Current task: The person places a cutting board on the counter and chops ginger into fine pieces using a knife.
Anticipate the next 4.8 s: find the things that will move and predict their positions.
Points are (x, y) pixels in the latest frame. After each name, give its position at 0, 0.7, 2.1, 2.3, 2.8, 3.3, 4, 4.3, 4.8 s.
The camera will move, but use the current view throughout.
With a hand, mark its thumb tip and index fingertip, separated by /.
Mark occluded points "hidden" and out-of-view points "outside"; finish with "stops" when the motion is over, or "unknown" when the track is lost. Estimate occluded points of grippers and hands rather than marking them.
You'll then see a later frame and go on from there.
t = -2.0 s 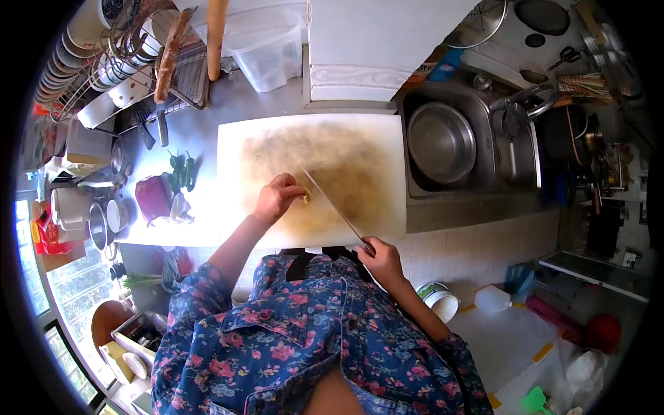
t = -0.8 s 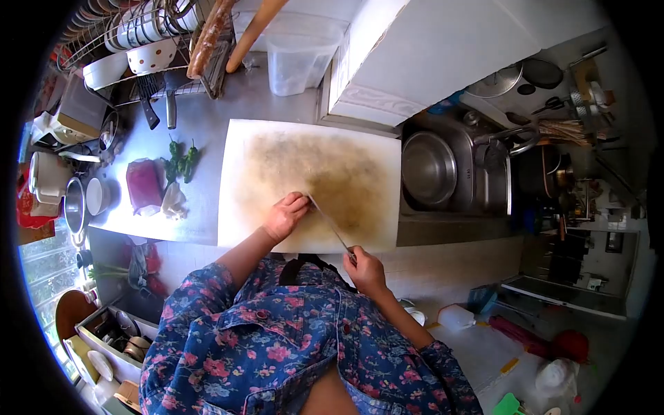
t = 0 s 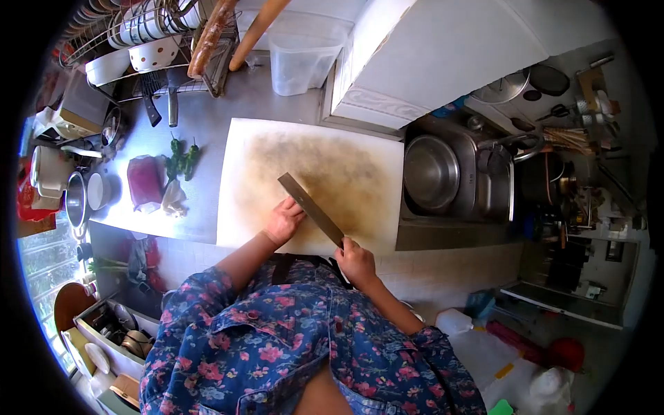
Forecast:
steel cleaver: (313, 211) (317, 205) (314, 203) (315, 201) (314, 201) (313, 201) (307, 194) (305, 194) (308, 203)
right hand: (336, 249)/(343, 246) (339, 241)/(346, 244) (333, 238)/(340, 242) (335, 237)/(342, 241) (330, 234)/(339, 239) (327, 234)/(335, 238) (325, 228)/(333, 234) (324, 229)/(331, 234) (330, 242)/(339, 247)

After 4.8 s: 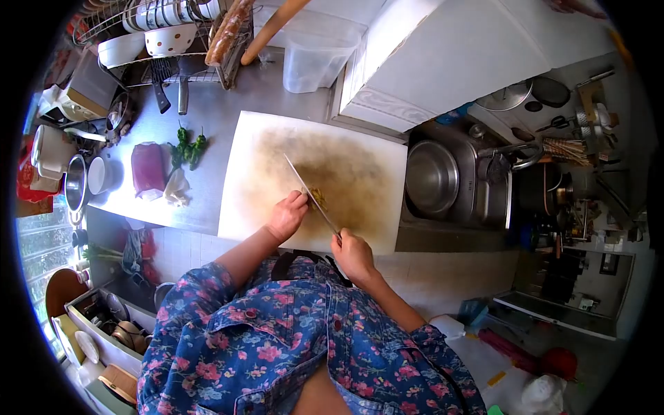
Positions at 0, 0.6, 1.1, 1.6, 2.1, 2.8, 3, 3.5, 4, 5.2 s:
steel cleaver: (313, 198) (312, 195) (313, 192) (311, 191) (305, 192) (301, 183) (308, 195) (307, 193) (304, 190) (296, 181)
right hand: (333, 237)/(342, 243) (334, 234)/(342, 239) (333, 231)/(340, 236) (328, 229)/(335, 235) (326, 230)/(334, 236) (320, 218)/(328, 223) (329, 230)/(338, 236) (328, 227)/(336, 233) (324, 224)/(332, 229) (314, 217)/(322, 222)

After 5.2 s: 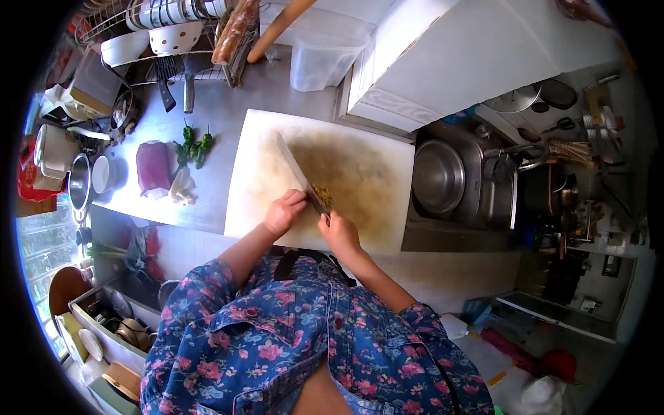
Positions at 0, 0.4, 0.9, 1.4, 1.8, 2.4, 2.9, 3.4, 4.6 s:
steel cleaver: (304, 181) (307, 181) (306, 178) (307, 176) (313, 205) (312, 222) (314, 222) (381, 227) (363, 206)
left hand: (301, 211)/(305, 205) (300, 211)/(305, 204) (300, 210)/(305, 204) (299, 208)/(305, 204) (240, 164)/(244, 156) (320, 210)/(324, 208) (336, 230)/(340, 214) (309, 199)/(324, 185) (336, 199)/(323, 186)
right hand: (321, 216)/(330, 221) (327, 220)/(334, 225) (321, 216)/(331, 223) (322, 215)/(329, 222) (338, 251)/(345, 236) (332, 260)/(339, 242) (338, 260)/(345, 240) (382, 265)/(387, 258) (375, 250)/(377, 241)

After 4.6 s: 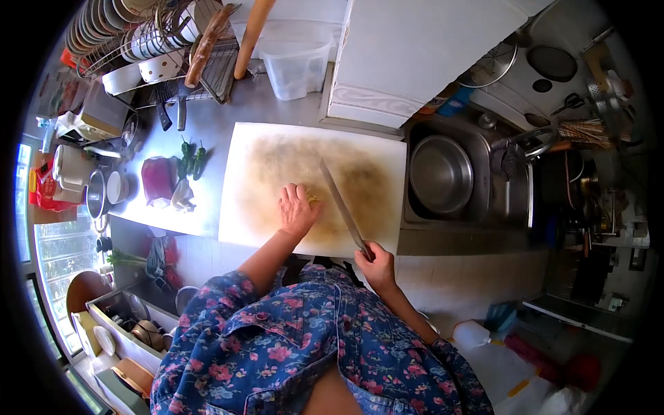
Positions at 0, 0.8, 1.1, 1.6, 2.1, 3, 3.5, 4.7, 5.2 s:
steel cleaver: (343, 207) (336, 205) (338, 205) (335, 202) (333, 203) (334, 199) (332, 199) (317, 194) (315, 193)
left hand: (319, 203)/(305, 190) (294, 219)/(290, 215) (289, 219)/(287, 218) (295, 201)/(295, 200) (296, 195)/(295, 195) (318, 206)/(308, 191) (314, 204)/(308, 193) (310, 205)/(312, 199) (310, 205)/(311, 200)
right hand: (356, 253)/(360, 244) (356, 245)/(360, 241) (355, 243)/(362, 244) (348, 243)/(356, 247) (345, 243)/(353, 246) (350, 240)/(357, 241) (349, 241)/(357, 244) (340, 228)/(349, 231) (339, 229)/(348, 231)

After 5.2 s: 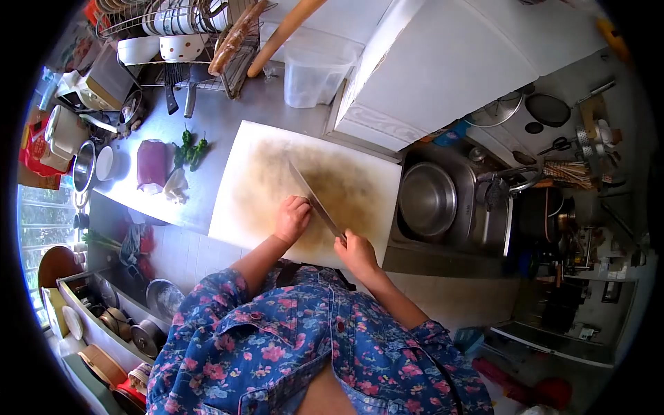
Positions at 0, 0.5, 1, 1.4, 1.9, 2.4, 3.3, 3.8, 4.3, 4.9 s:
steel cleaver: (315, 202) (316, 205) (313, 206) (310, 206) (304, 203) (306, 204) (314, 209) (301, 204) (303, 203) (322, 205)

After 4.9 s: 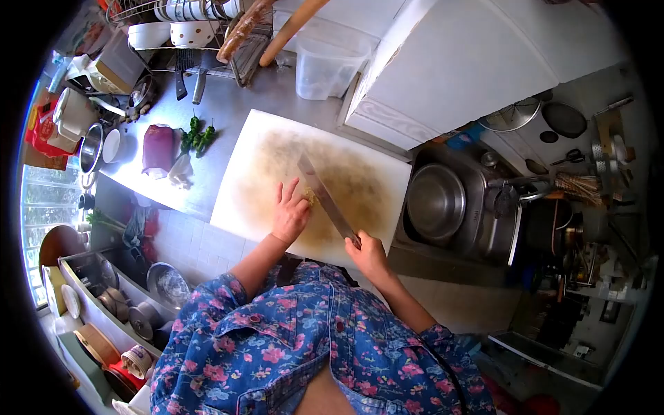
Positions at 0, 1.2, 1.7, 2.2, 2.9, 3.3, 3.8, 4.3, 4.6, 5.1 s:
steel cleaver: (327, 200) (326, 205) (317, 210) (310, 193) (305, 192) (306, 200) (308, 201) (306, 193) (308, 203) (306, 202)
right hand: (346, 240)/(354, 243) (347, 250)/(354, 253) (338, 252)/(347, 255) (329, 227)/(338, 231) (324, 229)/(331, 231) (328, 235)/(337, 238) (333, 239)/(342, 242) (325, 229)/(334, 232) (334, 241)/(343, 244) (332, 239)/(341, 242)

